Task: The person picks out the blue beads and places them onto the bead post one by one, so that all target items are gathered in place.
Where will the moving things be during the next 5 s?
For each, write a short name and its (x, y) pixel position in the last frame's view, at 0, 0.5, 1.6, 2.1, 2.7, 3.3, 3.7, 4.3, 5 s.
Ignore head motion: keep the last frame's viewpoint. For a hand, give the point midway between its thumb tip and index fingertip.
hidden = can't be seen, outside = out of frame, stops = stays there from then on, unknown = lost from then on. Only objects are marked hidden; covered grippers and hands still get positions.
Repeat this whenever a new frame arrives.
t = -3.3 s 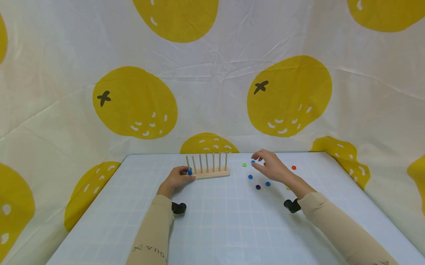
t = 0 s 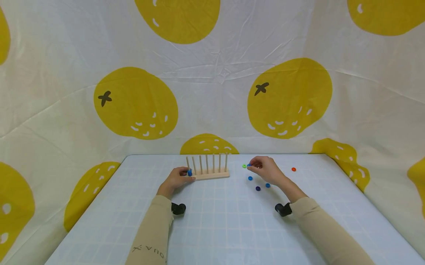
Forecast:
blue bead: (249, 165) (235, 163) (202, 160) (193, 158) (187, 156) (187, 158) (187, 159) (189, 170) (189, 170)
right hand: (249, 168) (233, 167) (200, 163) (190, 160) (184, 158) (185, 159) (185, 161) (188, 159) (205, 159)

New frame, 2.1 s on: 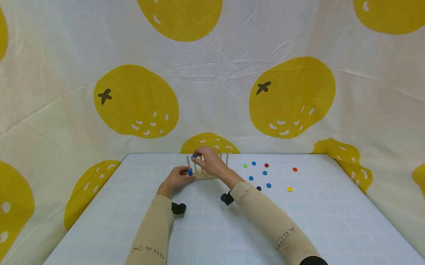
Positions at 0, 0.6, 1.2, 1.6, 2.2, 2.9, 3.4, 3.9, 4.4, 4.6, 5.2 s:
blue bead: (193, 158) (188, 156) (188, 157) (188, 159) (190, 169) stops
right hand: (191, 159) (185, 157) (185, 159) (186, 160) (189, 159) (206, 158) (229, 159) (250, 161) (265, 166) (267, 167) (265, 175)

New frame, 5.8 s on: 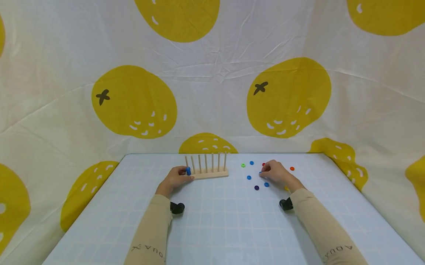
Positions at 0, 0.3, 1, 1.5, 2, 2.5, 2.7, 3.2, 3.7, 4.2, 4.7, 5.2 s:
blue bead: (261, 173) (256, 171) (244, 166) (231, 163) (214, 160) (200, 157) (196, 156) (188, 155) (186, 156) (186, 157) (188, 167) (188, 167)
right hand: (261, 175) (256, 173) (244, 169) (231, 166) (212, 163) (199, 160) (193, 158) (186, 156) (184, 157) (183, 158) (186, 159) (198, 156)

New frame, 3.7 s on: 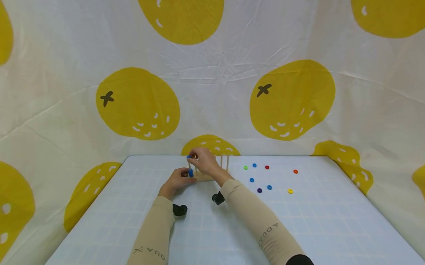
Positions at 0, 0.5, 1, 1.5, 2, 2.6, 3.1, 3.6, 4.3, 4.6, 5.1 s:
blue bead: (189, 158) (189, 159) (190, 169) stops
blue bead: (270, 187) (270, 187) (270, 187) (270, 187) (270, 187) (270, 187) (270, 187) (269, 187) (269, 189) (266, 182) (256, 174)
right hand: (186, 159) (186, 160) (188, 160) (201, 158) (222, 159) (253, 167) (267, 180) (270, 189) (269, 192) (265, 185) (256, 177)

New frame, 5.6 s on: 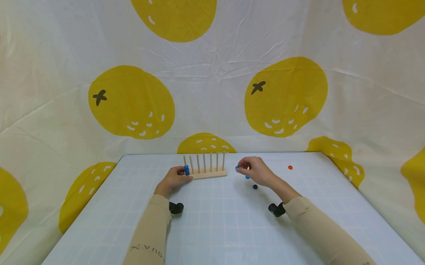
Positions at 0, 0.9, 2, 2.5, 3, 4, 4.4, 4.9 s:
blue bead: (237, 168) (205, 158) (184, 155) (184, 159) (186, 165) stops
right hand: (236, 171) (203, 162) (182, 157) (182, 160) (185, 160) (223, 160) (243, 165) (249, 176)

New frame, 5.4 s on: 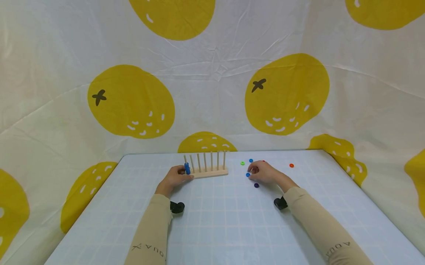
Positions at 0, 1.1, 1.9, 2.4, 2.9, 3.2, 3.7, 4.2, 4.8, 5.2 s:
blue bead: (248, 174) (232, 171) (205, 161) (191, 156) (186, 155) (185, 155) (186, 163) stops
right hand: (249, 176) (232, 174) (203, 164) (188, 158) (183, 156) (182, 156) (183, 160) (183, 161) (184, 160) (187, 159)

